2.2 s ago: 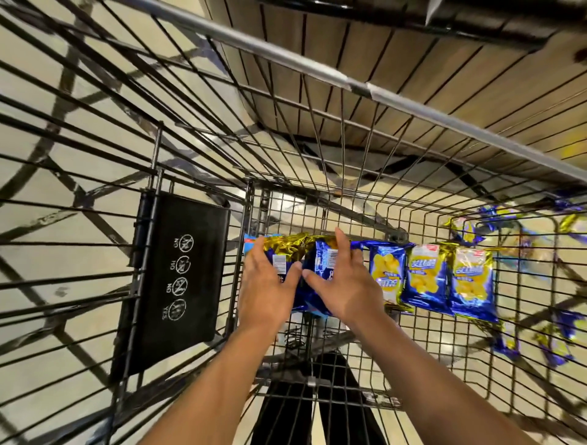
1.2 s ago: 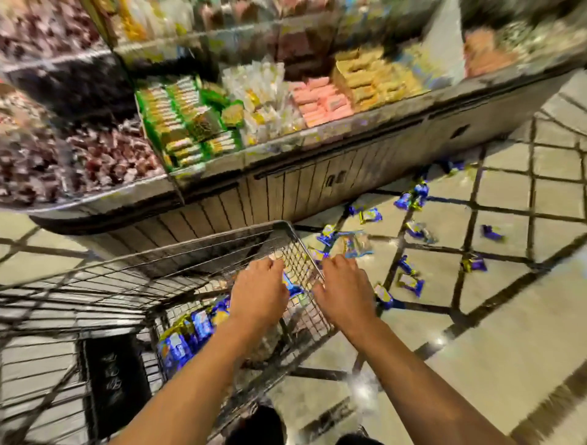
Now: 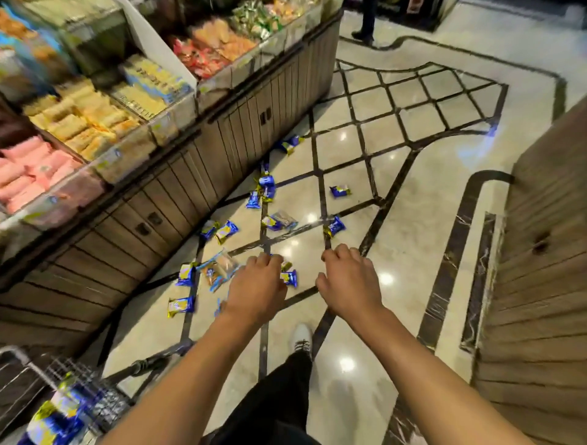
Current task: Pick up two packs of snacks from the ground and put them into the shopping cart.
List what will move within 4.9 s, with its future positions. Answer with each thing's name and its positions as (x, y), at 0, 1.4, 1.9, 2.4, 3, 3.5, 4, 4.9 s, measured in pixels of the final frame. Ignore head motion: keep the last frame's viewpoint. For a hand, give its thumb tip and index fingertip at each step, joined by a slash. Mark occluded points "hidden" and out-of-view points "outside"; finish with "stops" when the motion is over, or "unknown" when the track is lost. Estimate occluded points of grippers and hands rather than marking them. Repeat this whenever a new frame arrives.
left hand: (285, 275)/(282, 254) (420, 88)/(412, 79) (401, 58)/(391, 51) (394, 34)/(382, 30) (369, 25)/(357, 23) (327, 35)/(316, 35) (307, 75)/(298, 76) (290, 144)/(280, 141)
right hand: (324, 267)/(328, 253) (440, 83)/(437, 77) (424, 51)/(418, 48) (408, 27)/(400, 26) (377, 17)/(370, 18) (338, 24)/(332, 26) (313, 68)/(308, 69) (295, 137)/(287, 135)

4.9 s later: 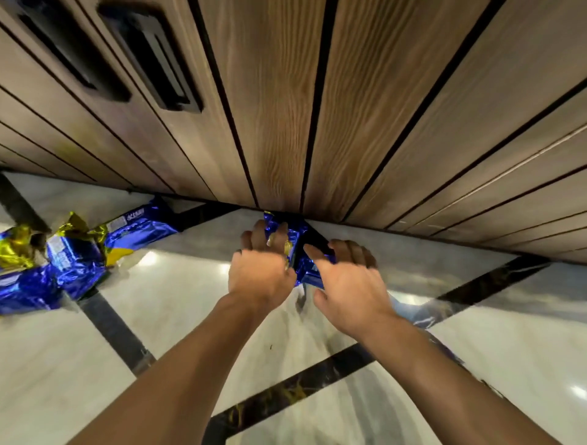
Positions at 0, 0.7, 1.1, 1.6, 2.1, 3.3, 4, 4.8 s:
blue and gold snack pack: (283, 237) (279, 247) (234, 247) (163, 261) outside hidden hidden hidden
blue and gold snack pack: (315, 267) (315, 269) (297, 261) (242, 260) outside hidden hidden hidden
left hand: (291, 265)/(281, 220) (293, 271)/(278, 228) (245, 269)/(225, 223) (168, 289)/(127, 230) unknown
right hand: (315, 281)/(308, 238) (331, 281)/(321, 241) (299, 278)/(296, 230) (218, 286)/(205, 221) unknown

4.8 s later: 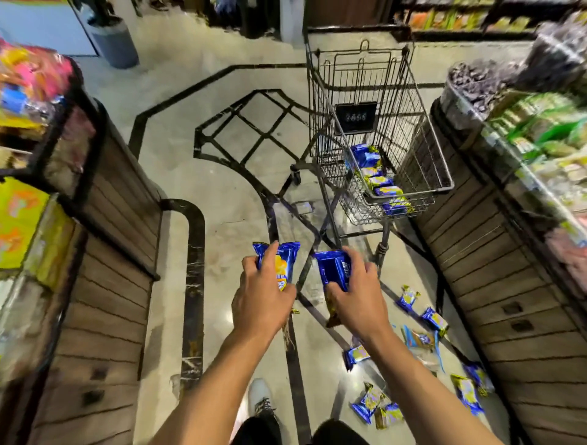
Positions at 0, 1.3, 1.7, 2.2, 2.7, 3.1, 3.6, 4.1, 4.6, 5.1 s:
blue and gold snack pack: (279, 263) (350, 98) (368, 98) (384, 125) (382, 161) (380, 173) stops
blue and gold snack pack: (334, 272) (369, 105) (383, 106) (400, 133) (392, 172) (386, 184) (390, 177) stops
left hand: (290, 282)/(274, 240) (355, 95)/(354, 75) (368, 95)/(375, 78) (387, 121)/(394, 107) (383, 159)/(391, 149) (382, 171)/(392, 162) (379, 164)/(389, 158) (420, 137)/(435, 136) (443, 147)/(465, 150) (411, 230)/(437, 239)
right hand: (331, 283)/(344, 246) (362, 100)/(379, 90) (377, 100)/(397, 93) (396, 125)/(416, 123) (390, 163)/(406, 168) (383, 177)/(400, 182) (387, 171)/(406, 176) (427, 143)/(442, 147) (450, 157)/(465, 162) (403, 248)/(419, 263)

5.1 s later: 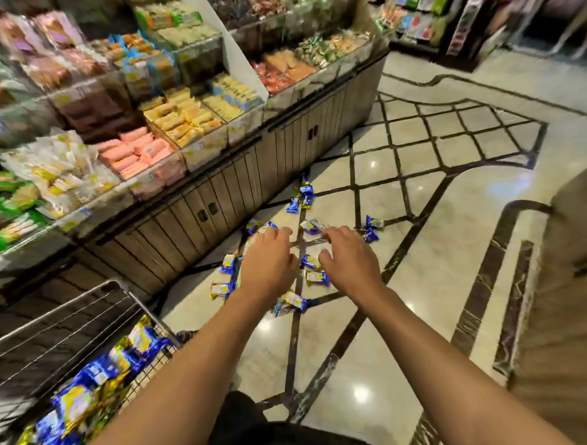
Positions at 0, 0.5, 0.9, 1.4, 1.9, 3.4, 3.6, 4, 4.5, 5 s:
left hand: (295, 252)/(291, 230) (377, 212)/(373, 195) (424, 172)/(419, 161) (448, 151)/(443, 139) (444, 134)/(436, 127) (388, 176)/(375, 176) (384, 195)/(371, 196) (373, 224)/(361, 227) (366, 232)/(356, 238) (369, 236)/(357, 234)
right hand: (327, 246)/(326, 232) (411, 205)/(411, 198) (446, 167)/(445, 162) (480, 141)/(476, 136) (470, 127)/(466, 124) (391, 167)/(384, 166) (388, 186)/(381, 185) (376, 212)/(369, 210) (375, 229)/(364, 220) (374, 227)/(363, 220)

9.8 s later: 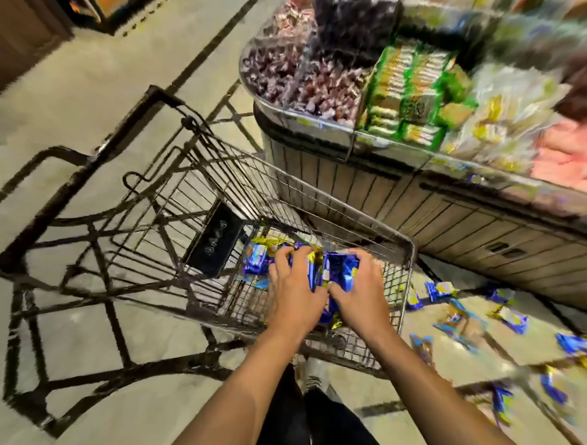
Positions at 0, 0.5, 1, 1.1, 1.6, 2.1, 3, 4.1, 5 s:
blue and gold snack pack: (312, 270) (347, 249) (353, 261) (354, 262) (355, 259) (391, 300) outside hidden hidden
blue and gold snack pack: (342, 273) (371, 257) (368, 269) (368, 268) (372, 266) (409, 306) outside hidden hidden
left hand: (321, 286)/(314, 247) (351, 272)/(350, 243) (358, 279)/(356, 257) (360, 278)/(355, 256) (351, 275)/(355, 260) (413, 288)/(427, 267) outside outside outside
right hand: (333, 282)/(348, 254) (363, 269)/(383, 254) (363, 277)/(381, 267) (365, 276)/(383, 267) (365, 275)/(376, 265) (448, 303)/(456, 291) outside outside outside

